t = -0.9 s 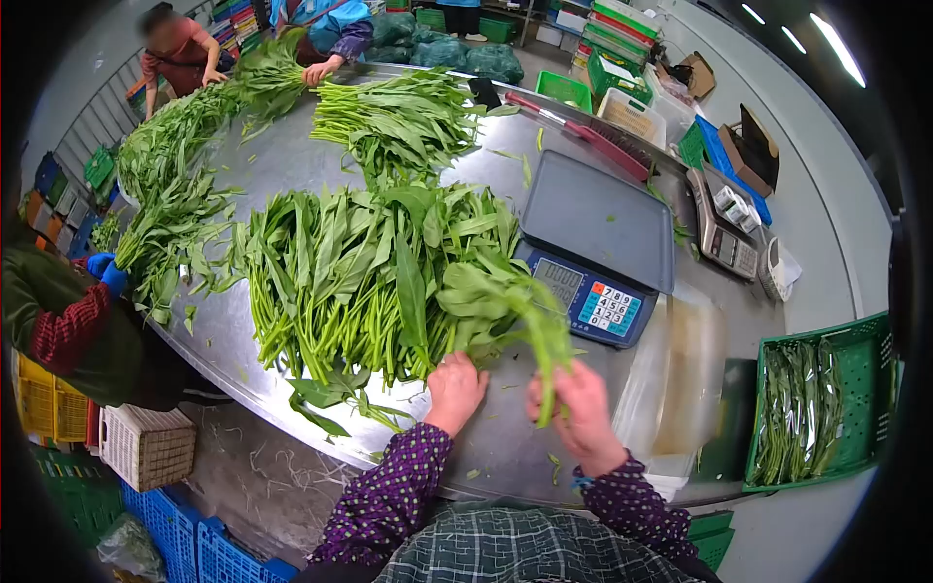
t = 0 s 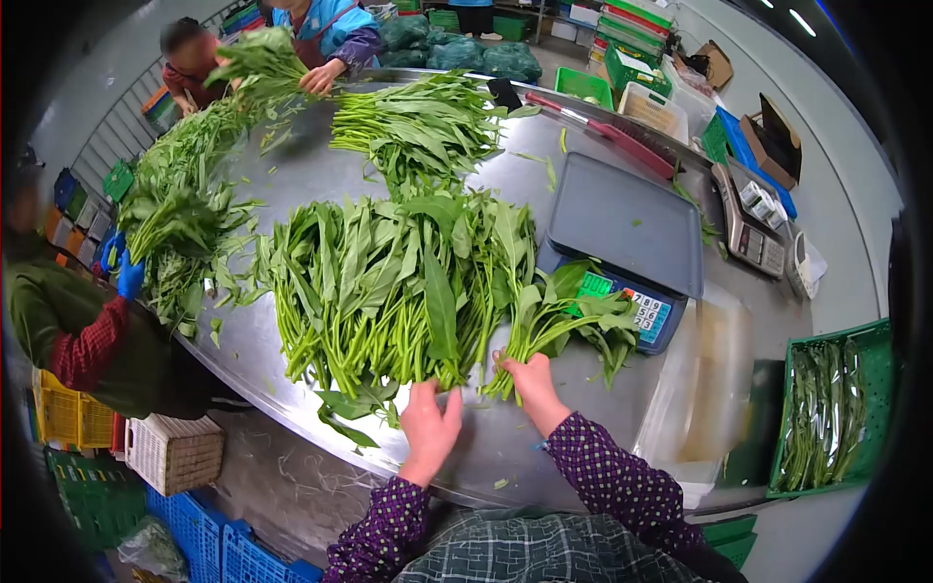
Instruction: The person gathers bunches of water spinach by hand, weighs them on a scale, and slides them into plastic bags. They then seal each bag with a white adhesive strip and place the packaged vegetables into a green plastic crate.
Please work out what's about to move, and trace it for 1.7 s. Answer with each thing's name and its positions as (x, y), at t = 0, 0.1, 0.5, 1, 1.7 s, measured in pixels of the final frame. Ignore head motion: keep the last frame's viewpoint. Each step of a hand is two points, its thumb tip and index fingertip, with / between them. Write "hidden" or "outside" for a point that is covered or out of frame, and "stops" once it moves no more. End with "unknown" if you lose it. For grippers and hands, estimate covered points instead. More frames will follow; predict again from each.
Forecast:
bunch of water spinach: (561, 324) (553, 322) (538, 312) (530, 309) (534, 306)
handful of water spinach stalks: (464, 291) (464, 291) (461, 275) stops
left hand: (459, 394)/(438, 383) (454, 382)/(430, 368) (443, 346)/(429, 350) (436, 336)/(422, 334) (475, 360)/(466, 370)
right hand: (500, 359)/(500, 355) (487, 356)/(487, 351) (463, 349)/(467, 345) (447, 334)/(449, 330) (470, 352)/(470, 340)

